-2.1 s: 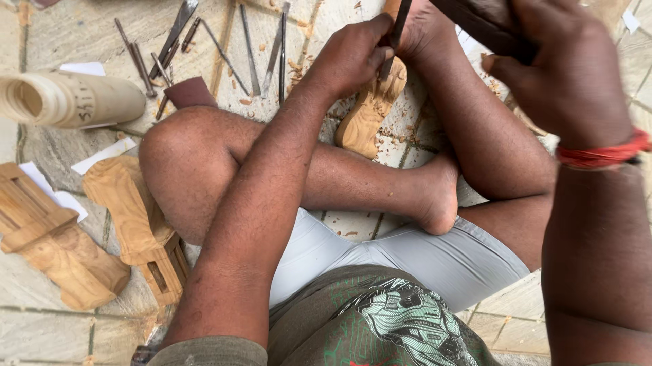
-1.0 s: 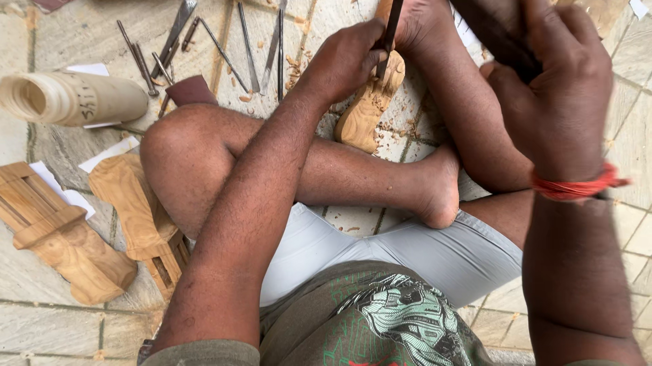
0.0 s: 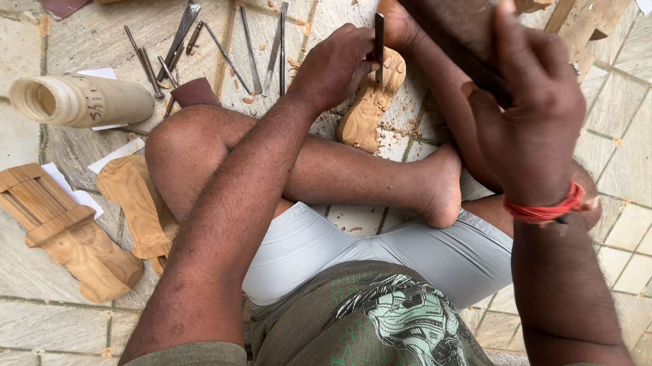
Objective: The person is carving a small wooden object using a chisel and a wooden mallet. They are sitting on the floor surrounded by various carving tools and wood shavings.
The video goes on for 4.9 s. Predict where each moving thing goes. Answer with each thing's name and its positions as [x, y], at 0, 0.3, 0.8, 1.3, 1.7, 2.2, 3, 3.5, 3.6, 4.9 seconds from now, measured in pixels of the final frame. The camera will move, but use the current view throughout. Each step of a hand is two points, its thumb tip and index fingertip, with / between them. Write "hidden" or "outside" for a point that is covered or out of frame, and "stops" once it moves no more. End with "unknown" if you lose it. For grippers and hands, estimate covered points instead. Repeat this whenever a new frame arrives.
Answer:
flat steel chisel: [379, 48] [377, 50] [373, 56] [362, 31] [352, 32] [433, 49] [433, 73] [430, 71] [424, 70] [427, 66]
dark wooden mallet bar: [479, 46] [462, 53] [451, 64] [475, 127] [463, 125] [470, 122] [488, 116] [504, 103] [485, 108] [486, 98]
left hand: [378, 66]/[381, 48] [374, 69]/[379, 55] [377, 70]/[370, 65] [366, 29]/[373, 32] [357, 31]/[359, 30] [443, 38]/[446, 45] [467, 57]/[456, 63] [460, 54]/[449, 64] [456, 51]/[447, 63] [450, 45]/[446, 62]
right hand: [473, 89]/[491, 25] [465, 90]/[474, 27] [456, 116]/[483, 49] [467, 149]/[470, 129] [456, 148]/[460, 125] [467, 152]/[466, 134] [483, 137]/[483, 136] [471, 129]/[483, 123] [464, 139]/[478, 126] [462, 137]/[482, 119]

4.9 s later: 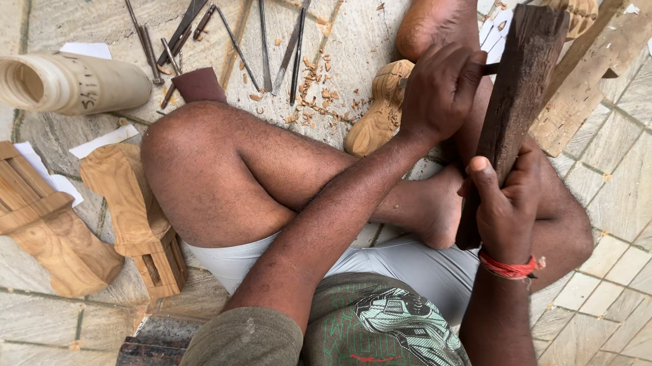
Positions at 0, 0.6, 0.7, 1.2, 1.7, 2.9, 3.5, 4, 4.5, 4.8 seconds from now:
flat steel chisel: [450, 75] [467, 104] [459, 97] [449, 85] [419, 34] [412, 34] [412, 38] [413, 41] stops
dark wooden mallet bar: [509, 122] [552, 125] [555, 128] [521, 135] [507, 150] [550, 48] [553, 46] [552, 62] [539, 63] [533, 67]
left hand: [482, 57]/[470, 74] [506, 99]/[484, 103] [502, 93]/[480, 100] [478, 70]/[469, 79] [422, 41]/[421, 46] [401, 54]/[404, 39] [403, 56]/[403, 44] [403, 58]/[404, 43] [403, 61]/[403, 47] [400, 62]/[402, 46]
right hand: [478, 159]/[500, 143] [513, 161]/[522, 156] [524, 167]/[529, 162] [493, 166]/[509, 154] [483, 176]/[488, 165] [524, 76]/[550, 41] [518, 67]/[548, 51] [516, 81]/[541, 60] [512, 94]/[546, 58] [512, 97]/[555, 51]

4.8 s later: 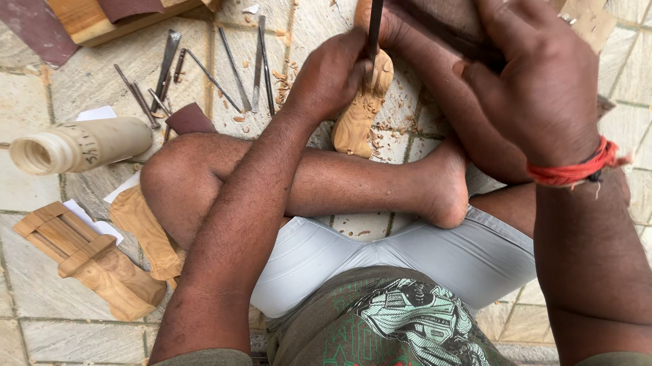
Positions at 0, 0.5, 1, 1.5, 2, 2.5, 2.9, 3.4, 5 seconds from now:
flat steel chisel: [373, 41] [367, 48] [365, 62] [367, 72] [367, 68] [366, 57] [367, 62] [342, 54] [369, 47]
dark wooden mallet bar: [479, 33] [463, 51] [441, 63] [430, 69] [431, 69] [439, 58] [466, 59] [499, 125] [503, 40]
left hand: [369, 61]/[366, 45] [365, 65]/[365, 47] [365, 72]/[363, 59] [366, 78]/[362, 69] [367, 82]/[362, 70] [367, 77]/[370, 60] [363, 81]/[361, 72] [357, 68]/[349, 66] [372, 52]/[358, 33]
right hand: [471, 67]/[492, 12] [444, 72]/[472, 4] [443, 98]/[455, 31] [431, 106]/[432, 41] [430, 103]/[431, 35] [439, 91]/[444, 19] [465, 98]/[485, 26] [490, 158]/[504, 107] [478, 58]/[494, 43]

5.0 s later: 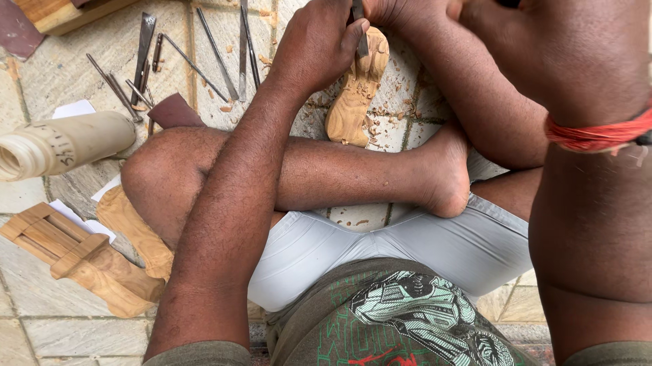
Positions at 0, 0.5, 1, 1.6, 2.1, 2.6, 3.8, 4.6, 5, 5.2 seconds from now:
flat steel chisel: [360, 20] [359, 20] [358, 21] [360, 25] [362, 23] [363, 23] [380, 24] [367, 28] stops
dark wooden mallet bar: [504, 3] [479, 4] [465, 9] [459, 19] [464, 21] [475, 37] [492, 40] [516, 54] [495, 48] [476, 51]
left hand: [364, 25]/[348, 6] [364, 28]/[350, 14] [363, 30]/[348, 17] [364, 35]/[348, 16] [365, 41]/[353, 24] [368, 42]/[355, 20] [372, 41]/[367, 15] [369, 39]/[360, 18] stops
right hand: [476, 26]/[494, 8] [476, 16]/[482, 7] [468, 20]/[466, 5] [454, 45]/[452, 18] [420, 53]/[428, 17] [469, 64]/[469, 16] [501, 69]/[505, 44] [504, 88]/[524, 26] [494, 79]/[493, 26] [475, 84]/[491, 18]

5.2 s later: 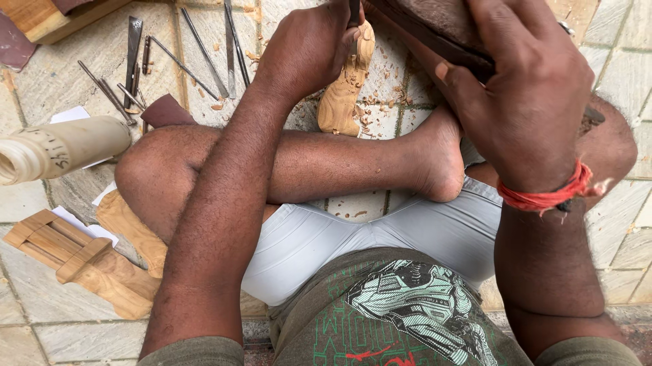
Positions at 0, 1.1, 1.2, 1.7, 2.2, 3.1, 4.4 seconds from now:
flat steel chisel: [354, 18] [364, 23] [360, 21] [366, 18] [372, 28] [376, 29] outside
dark wooden mallet bar: [461, 39] [455, 45] [462, 48] [475, 51] [456, 55] [459, 53] [547, 58]
left hand: [359, 31]/[346, 4] [360, 41]/[353, 2] [360, 41]/outside [360, 40]/outside [356, 37]/[361, 14] [349, 41]/[362, 19] [317, 12]/[308, 1]
right hand: [462, 72]/[473, 3] [449, 92]/[485, 21] [451, 92]/[492, 20] [452, 89]/[510, 18] [445, 96]/[492, 27] [452, 96]/[499, 27] [545, 80]/[537, 57]

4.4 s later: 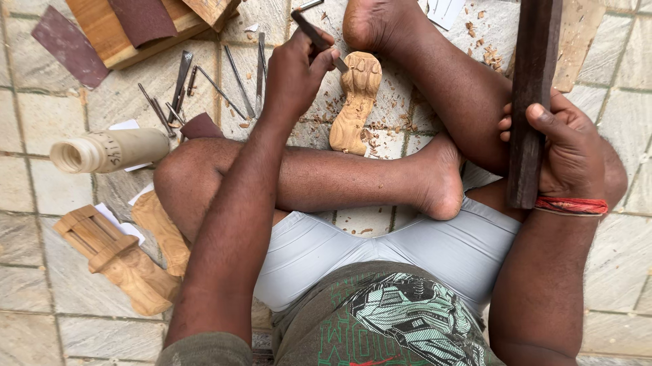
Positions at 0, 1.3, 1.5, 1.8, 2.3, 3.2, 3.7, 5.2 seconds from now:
flat steel chisel: [320, 42] [340, 36] [338, 38] [341, 39] [343, 40] [339, 45] [349, 61] [319, 44]
dark wooden mallet bar: [533, 94] outside outside [426, 4] [419, 19] [410, 32] [382, 52] [525, 100]
left hand: [334, 52]/[327, 44] [347, 50]/[337, 35] [346, 50]/[337, 35] [349, 50]/[338, 35] [349, 56]/[337, 39] [348, 62]/[338, 47] [352, 77]/[337, 42] [335, 55]/[330, 39]
right hand: [531, 111]/[525, 93] [420, 17]/outside unknown

